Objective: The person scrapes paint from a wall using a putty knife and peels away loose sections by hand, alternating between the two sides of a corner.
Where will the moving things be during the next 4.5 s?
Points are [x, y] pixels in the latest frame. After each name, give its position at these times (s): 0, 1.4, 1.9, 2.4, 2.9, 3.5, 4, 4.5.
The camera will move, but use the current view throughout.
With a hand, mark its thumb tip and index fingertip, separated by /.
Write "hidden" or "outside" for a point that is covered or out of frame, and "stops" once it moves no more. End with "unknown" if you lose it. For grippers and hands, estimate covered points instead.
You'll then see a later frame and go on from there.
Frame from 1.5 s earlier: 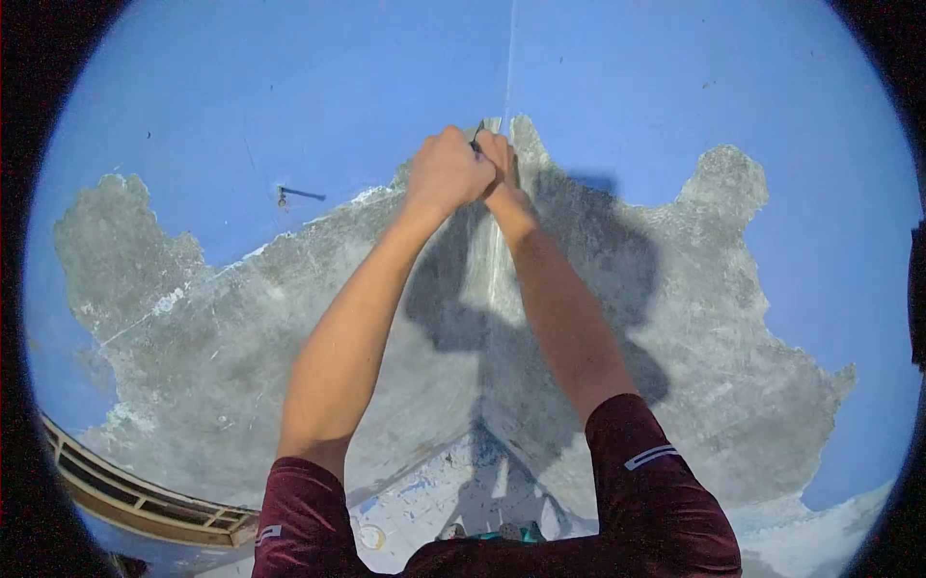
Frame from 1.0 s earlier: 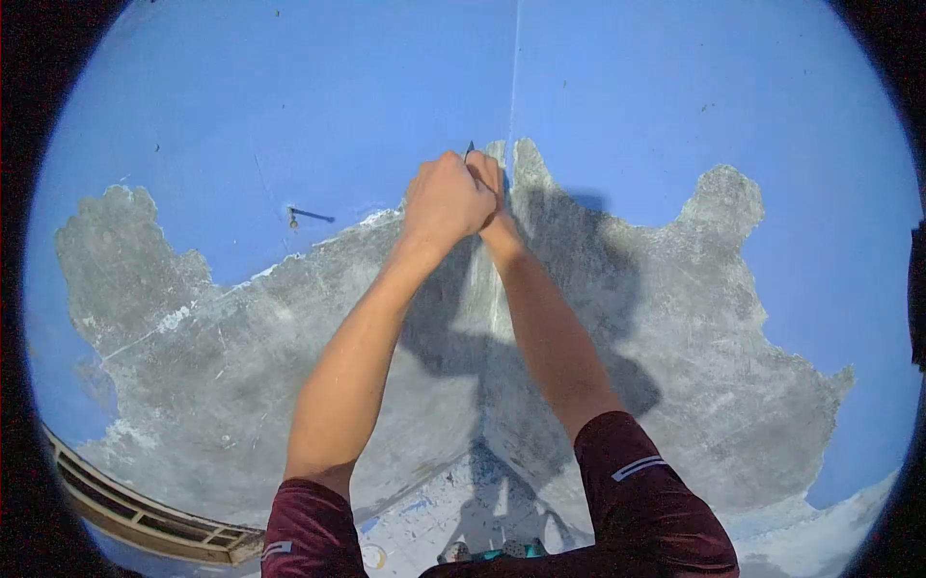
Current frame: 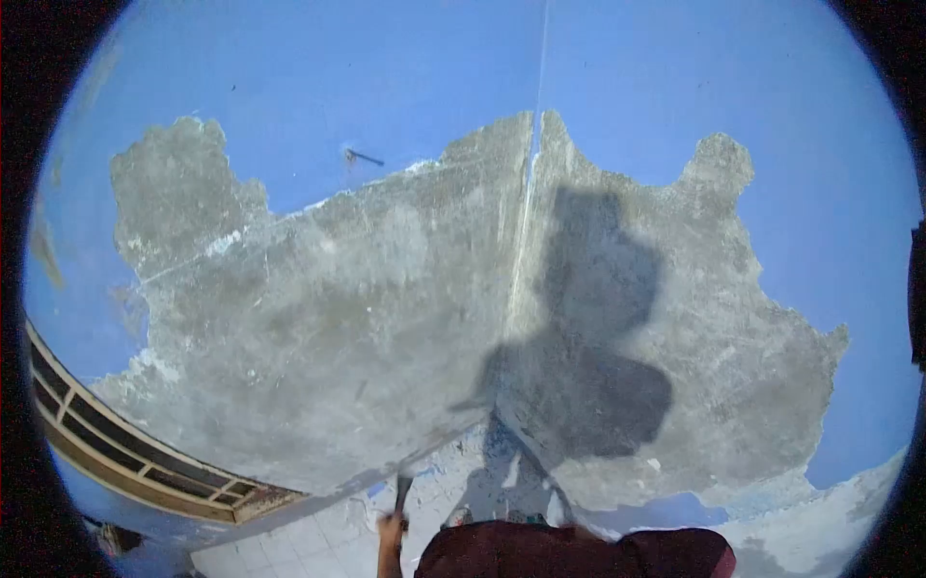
metal putty knife with dark handle: [401, 500] [463, 444] [493, 458] [487, 450] [489, 453] [515, 453] [495, 449] [499, 459]
left hand: [398, 512]/[404, 519] [468, 468]/[455, 463] [491, 472]/[491, 485] [481, 463]/[485, 478] [486, 466]/[487, 482] [510, 463]/[511, 480] [491, 460]/[493, 476] [498, 469]/[499, 487]
right hand: [545, 496]/[543, 484] [556, 486]/[560, 473] [532, 532]/[531, 517] outside outside [695, 567]/[688, 558] [686, 573]/[683, 573] outside

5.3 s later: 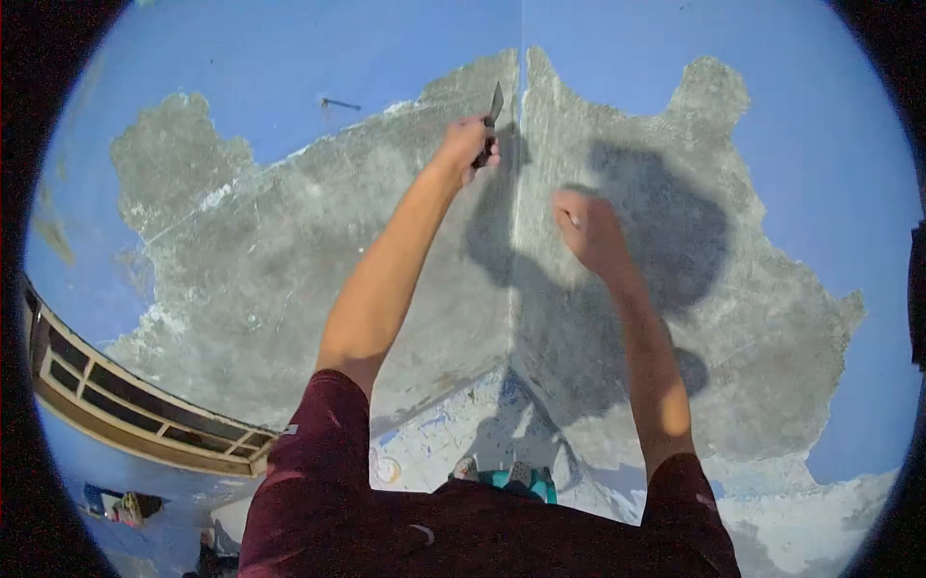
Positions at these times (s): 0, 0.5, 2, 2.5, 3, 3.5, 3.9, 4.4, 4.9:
metal putty knife with dark handle: [492, 118] [512, 73] [477, 75] [511, 64] [477, 64] [491, 61] [503, 57] stops
left hand: [489, 127]/[494, 113] [507, 79]/[518, 83] [475, 85]/[467, 87] [515, 73]/[495, 76] [473, 71]/[451, 75] [493, 77]/[476, 79] [503, 70]/[488, 73] [503, 74]/[488, 71] [496, 74]/[483, 73]
right hand: [560, 212]/[559, 200] [496, 91]/[515, 73] [479, 82]/[489, 74] [501, 73]/[511, 71] [470, 73]/[481, 71] [483, 71]/[492, 71] [492, 71]/[499, 75] [493, 71]/[503, 80] [495, 78]/[503, 79]

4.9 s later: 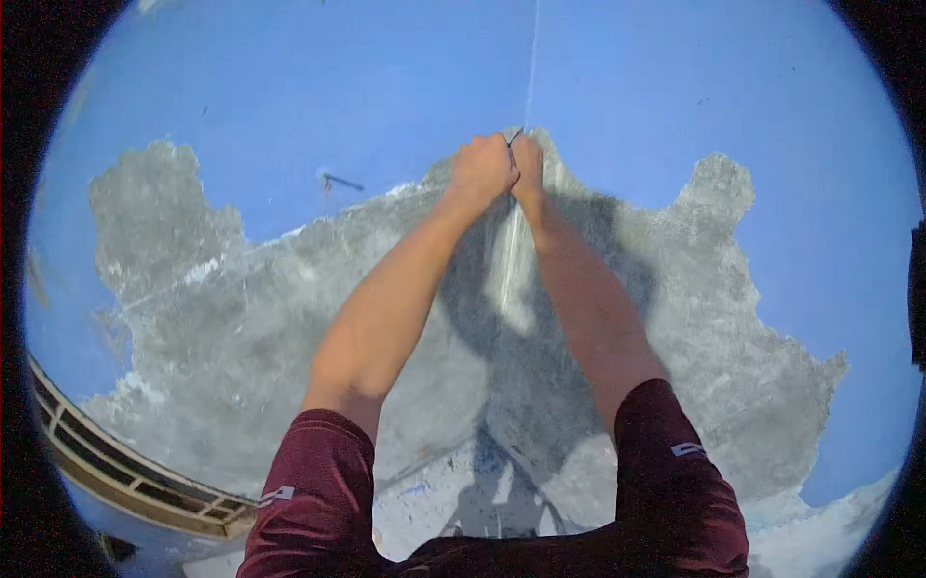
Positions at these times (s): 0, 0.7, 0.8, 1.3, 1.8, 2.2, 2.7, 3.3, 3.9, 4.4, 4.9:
metal putty knife with dark handle: [511, 143] [488, 148] [499, 144] [522, 135] [469, 145] [491, 132] [507, 125] [512, 129] [502, 134] [510, 134] [521, 130]
left hand: [509, 163]/[494, 159] [487, 170]/[471, 167] [503, 173]/[485, 171] [526, 160]/[513, 159] [471, 162]/[449, 169] [492, 149]/[474, 150] [510, 153]/[497, 147] [510, 160]/[499, 154] [508, 158]/[492, 160] [512, 156]/[498, 159] [525, 158]/[512, 153]
right hand: [498, 160]/[505, 161] [485, 156]/[490, 154] [489, 153]/[494, 155] [507, 145]/[512, 149] [463, 146]/[471, 148] [480, 138]/[489, 143] [493, 138]/[497, 148] [497, 143]/[502, 150] [494, 144]/[499, 143] [499, 138]/[507, 139] [502, 154]/[508, 156]

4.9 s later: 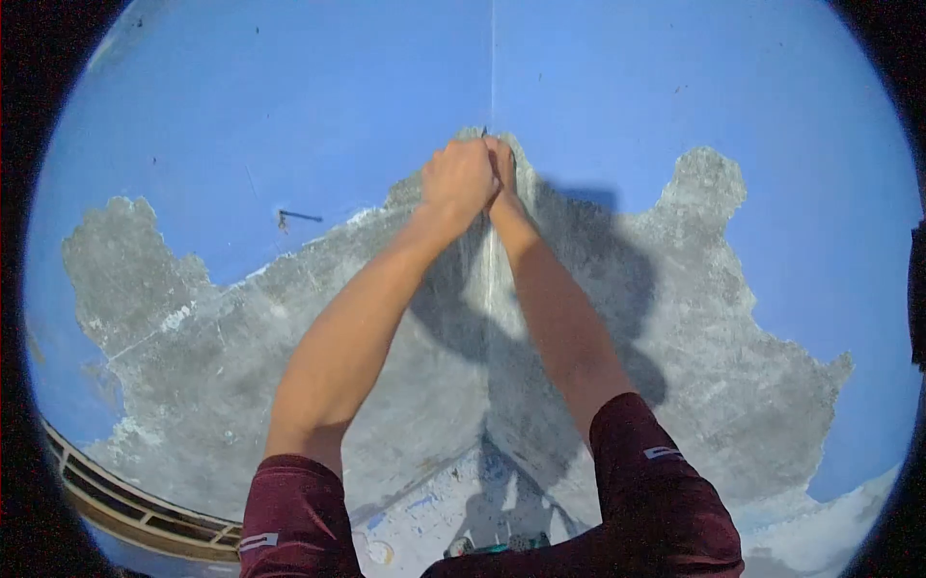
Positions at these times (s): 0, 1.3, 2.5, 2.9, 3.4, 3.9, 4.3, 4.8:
metal putty knife with dark handle: [483, 139] hidden [465, 534] [441, 549] [448, 555] [387, 527] [246, 430] [206, 338]

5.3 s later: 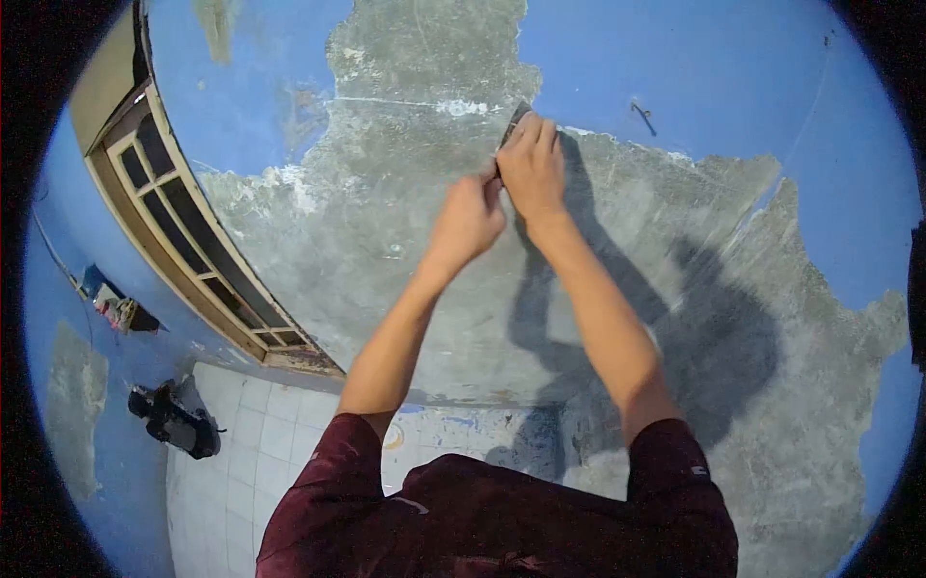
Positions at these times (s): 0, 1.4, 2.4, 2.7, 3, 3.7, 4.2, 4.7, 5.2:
metal putty knife with dark handle: [505, 144] [509, 136] [513, 137] [510, 134] [510, 124] [516, 125] [546, 109] [584, 97] [538, 159]
left hand: [491, 184]/[498, 166] [489, 169]/[503, 149] [493, 176]/[499, 157] [490, 169]/[502, 149] [488, 156]/[501, 141] [492, 162]/[501, 148] [520, 142]/[528, 136] [566, 126]/[571, 113] [525, 199]/[534, 177]
right hand: [524, 139]/[529, 136] [522, 141]/[532, 129] [528, 142]/[539, 124] [528, 135]/[543, 117] [527, 135]/[541, 118] [534, 131]/[548, 113] [566, 117]/[581, 101] [589, 111]/[603, 106] [550, 166]/[565, 137]

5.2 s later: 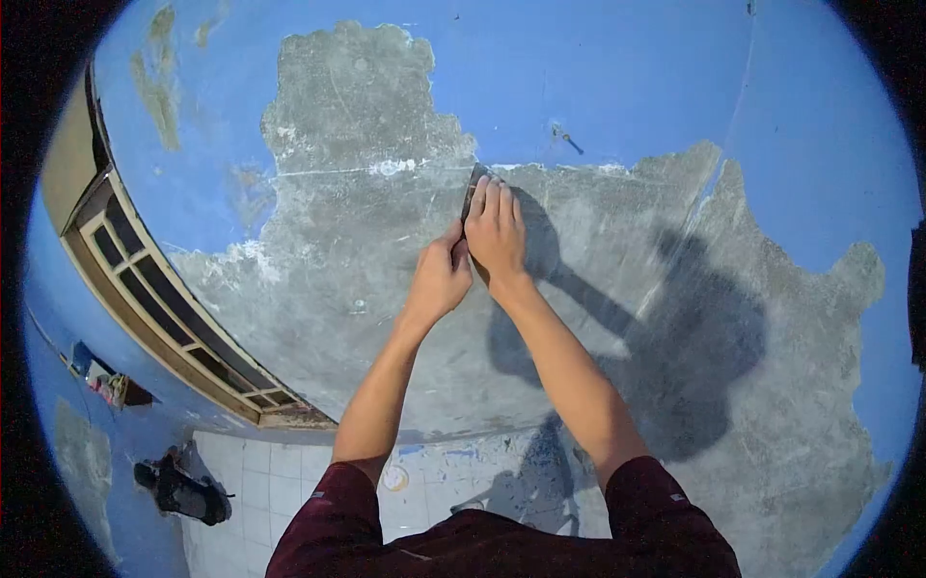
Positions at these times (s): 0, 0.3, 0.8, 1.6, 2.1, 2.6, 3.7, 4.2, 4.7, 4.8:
metal putty knife with dark handle: [469, 204] [465, 203] [453, 202] [452, 192] [453, 190] [455, 194] [454, 191] stops
left hand: [462, 244]/[468, 221] [461, 242]/[466, 224] [451, 245]/[453, 229] [443, 229]/[445, 226] [439, 230]/[443, 229] [442, 233]/[445, 226] [441, 231]/[441, 232] [436, 222]/[439, 219] [438, 210]/[433, 211] [430, 214]/[425, 214]
right hand: [482, 207]/[491, 177] [479, 207]/[490, 179] [470, 209]/[475, 177] [473, 194]/[480, 171] [471, 193]/[479, 169] [469, 195]/[478, 171] [471, 193]/[480, 166] [473, 187]/[483, 166] [473, 193]/[478, 165] [466, 207]/[476, 177]

